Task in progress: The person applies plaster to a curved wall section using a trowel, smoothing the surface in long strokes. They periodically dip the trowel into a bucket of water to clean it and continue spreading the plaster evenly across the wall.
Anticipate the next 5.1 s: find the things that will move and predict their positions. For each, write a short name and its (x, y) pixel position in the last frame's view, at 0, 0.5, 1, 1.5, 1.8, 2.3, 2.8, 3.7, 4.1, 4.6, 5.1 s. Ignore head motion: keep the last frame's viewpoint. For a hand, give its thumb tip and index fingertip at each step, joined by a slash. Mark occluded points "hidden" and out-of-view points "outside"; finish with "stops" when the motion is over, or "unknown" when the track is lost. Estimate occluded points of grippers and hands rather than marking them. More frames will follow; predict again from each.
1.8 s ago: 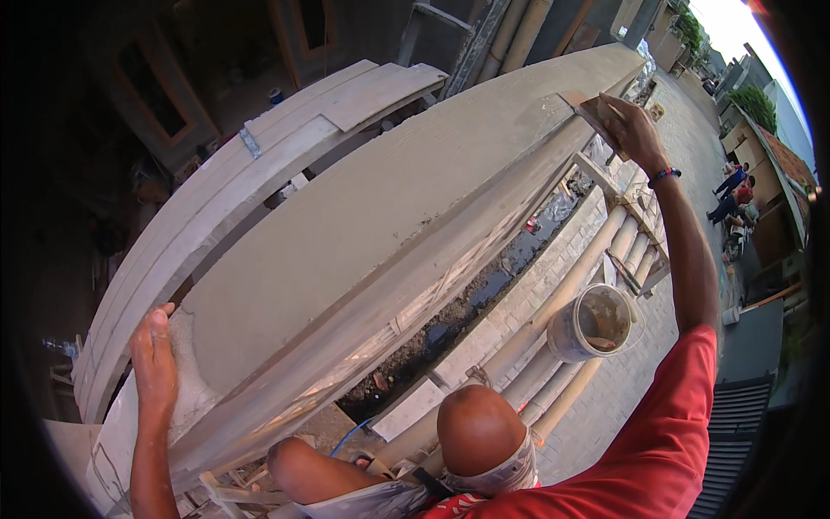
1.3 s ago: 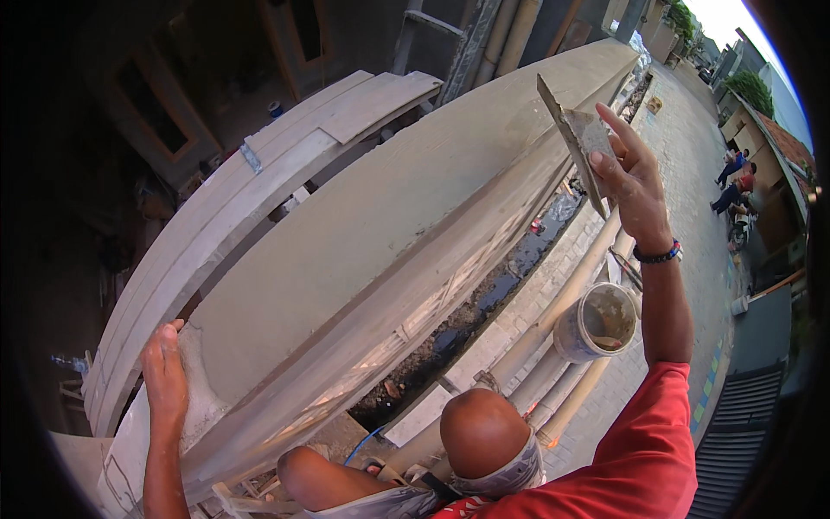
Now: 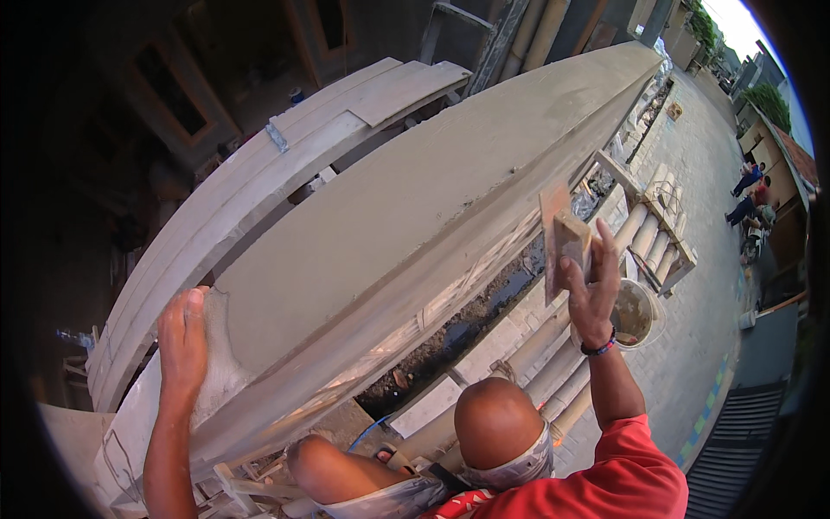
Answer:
plastering trowel with wooden handle: (563, 241) (556, 196) (511, 235) (470, 234) (528, 195) (512, 179) (492, 221) (496, 237) (532, 188) (629, 122) (577, 155)
right hand: (567, 261)/(588, 223) (586, 195)/(576, 153) (544, 253)/(552, 179) (476, 260)/(486, 219) (530, 219)/(554, 178) (515, 206)/(533, 169) (493, 249)/(509, 214) (510, 252)/(521, 218) (534, 201)/(547, 172) (650, 126)/(643, 102) (596, 150)/(587, 124)

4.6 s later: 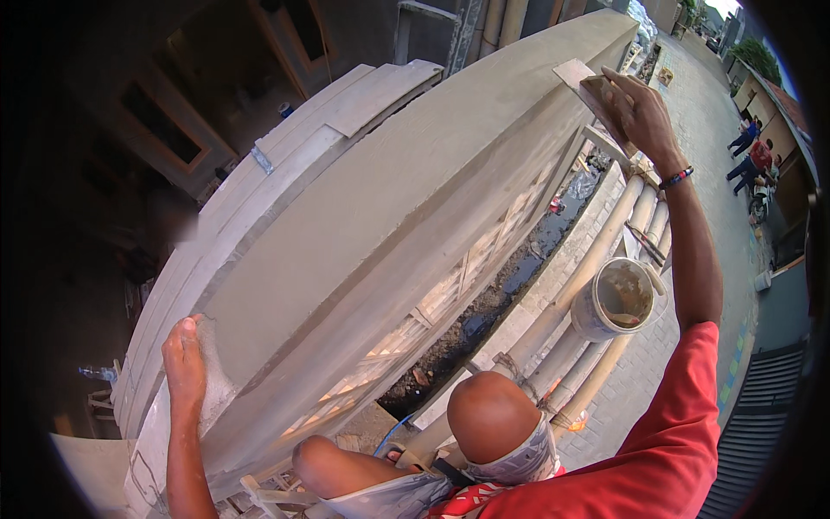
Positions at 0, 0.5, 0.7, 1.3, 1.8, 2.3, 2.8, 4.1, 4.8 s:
plastering trowel with wooden handle: (593, 93) (532, 138) (400, 234) (547, 135) (545, 156) (574, 165) (549, 108) (497, 160) (476, 217)
right hand: (616, 94)/(605, 69) (552, 130)/(540, 104) (427, 257)/(414, 209) (552, 138)/(561, 109) (550, 163)/(558, 137) (581, 168)/(592, 138) (563, 97)/(546, 83) (507, 165)/(514, 130) (489, 223)/(496, 181)

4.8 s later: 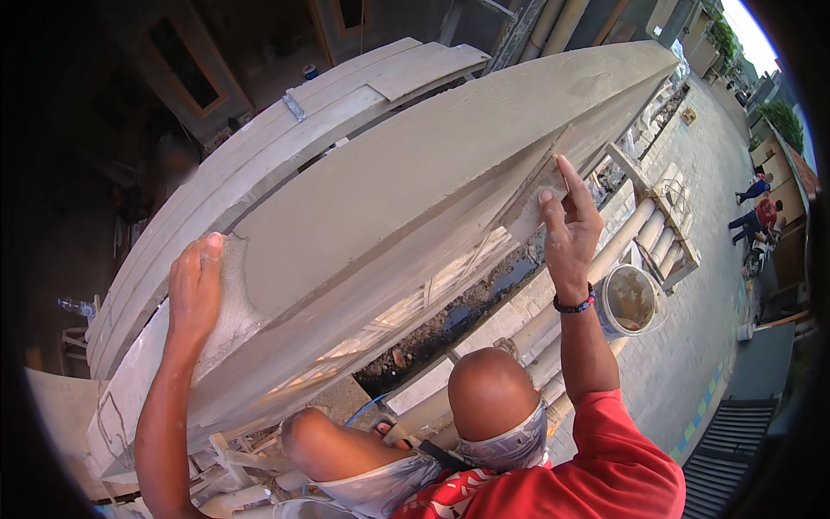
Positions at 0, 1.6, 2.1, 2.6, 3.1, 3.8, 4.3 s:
plastering trowel with wooden handle: (534, 189) (389, 304) (357, 300) (544, 220) (410, 230) (567, 133) (464, 204)
left hand: (215, 238)/(216, 244) (227, 227)/(227, 225) (233, 228)/(232, 230) (241, 225)/(240, 221) (243, 227)/(245, 226) (243, 234)/(241, 224) (237, 240)/(233, 223)
right hand: (545, 197)/(558, 161) (414, 315)/(397, 285) (374, 324)/(343, 298) (562, 232)/(555, 155) (451, 255)/(422, 166) (588, 147)/(591, 88) (462, 234)/(492, 191)

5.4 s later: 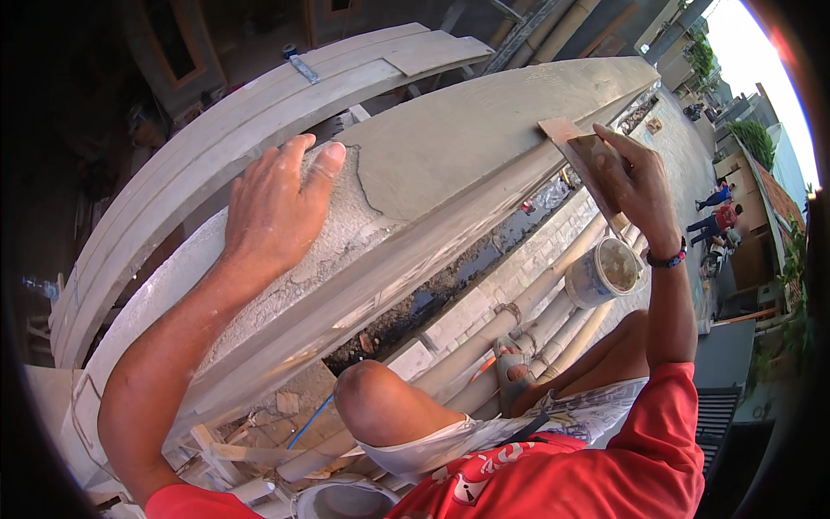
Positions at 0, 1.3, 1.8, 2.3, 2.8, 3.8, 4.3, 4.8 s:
plastering trowel with wooden handle: (584, 161) (509, 170) (445, 225) (404, 283) (445, 282) (541, 149) (559, 176) (536, 180)
left hand: (335, 153)/(301, 144) (328, 156)/(300, 146) (332, 154)/(301, 145) (323, 153)/(295, 143) (303, 154)/(284, 145) (306, 162)/(281, 151) (284, 153)/(261, 152) (272, 150)/(248, 154)
right hand: (604, 161)/(596, 130) (524, 194)/(542, 159) (459, 245)/(477, 197) (424, 299)/(429, 252) (465, 304)/(469, 260) (553, 159)/(551, 134) (563, 187)/(582, 147) (521, 212)/(546, 170)

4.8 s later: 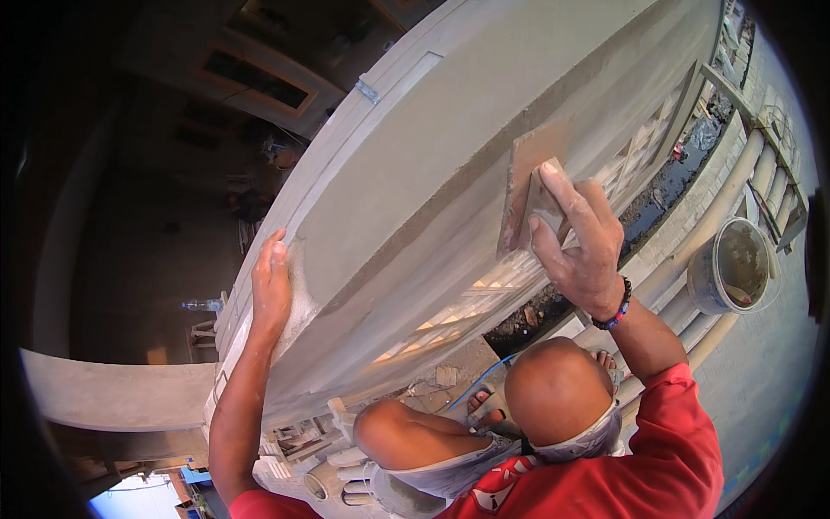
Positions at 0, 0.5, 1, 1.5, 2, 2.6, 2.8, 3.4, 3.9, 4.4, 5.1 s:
plastering trowel with wooden handle: (534, 189) (462, 192) (389, 239) (592, 112) (568, 128) (451, 239) (442, 256) (410, 272) (692, 147) (373, 256) (684, 72)
left hand: (280, 239)/(286, 230) (281, 237)/(287, 229) (280, 233)/(285, 224) (277, 234)/(283, 225) (279, 235)/(285, 227) (288, 228)/(291, 220) (291, 231)/(292, 223) (286, 233)/(290, 222) (292, 230)/(293, 220) (299, 224)/(301, 215) (294, 235)/(296, 226)
right hand: (531, 232)/(531, 179) (476, 247)/(456, 198) (425, 287)/(391, 253) (599, 123)/(615, 72) (572, 149)/(586, 96) (468, 259)/(445, 221) (454, 287)/(419, 261) (439, 290)/(403, 266) (695, 170)/(692, 78) (411, 243)/(355, 218) (690, 99)/(692, 28)

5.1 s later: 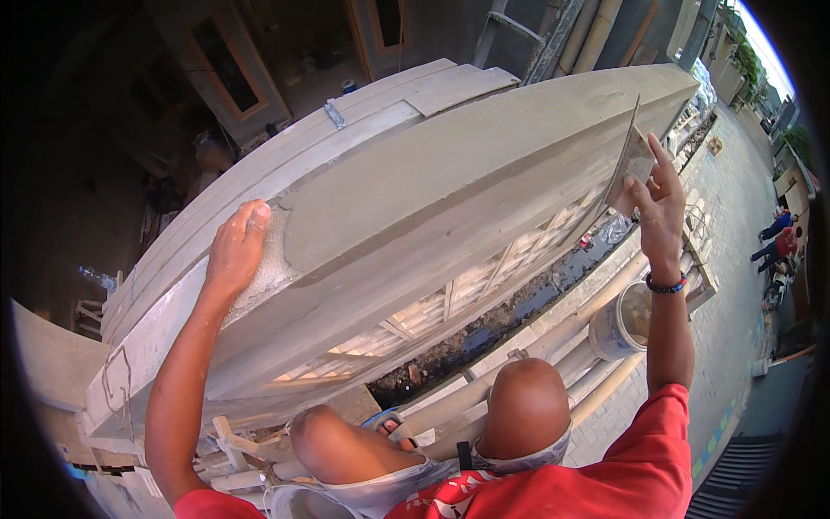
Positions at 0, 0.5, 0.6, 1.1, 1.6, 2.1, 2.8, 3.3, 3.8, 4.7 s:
plastering trowel with wooden handle: (629, 162) (456, 244) (474, 253) (455, 238) (386, 226) (553, 181) (432, 219) (512, 177) (617, 153) (531, 228)
left hand: (267, 205)/(261, 201) (266, 201)/(261, 196) (263, 202)/(258, 198) (261, 198)/(255, 194) (257, 194)/(251, 189) (218, 210)/(215, 198) (229, 210)/(222, 198) (218, 213)/(217, 205) (211, 214)/(209, 203) (217, 220)/(215, 213)
right hand: (629, 179)/(645, 136) (469, 269)/(471, 230) (479, 277)/(484, 239) (449, 276)/(453, 234) (398, 279)/(378, 239) (530, 214)/(565, 170) (425, 255)/(442, 209) (492, 216)/(524, 175) (618, 160)/(630, 142) (542, 239)/(555, 199)

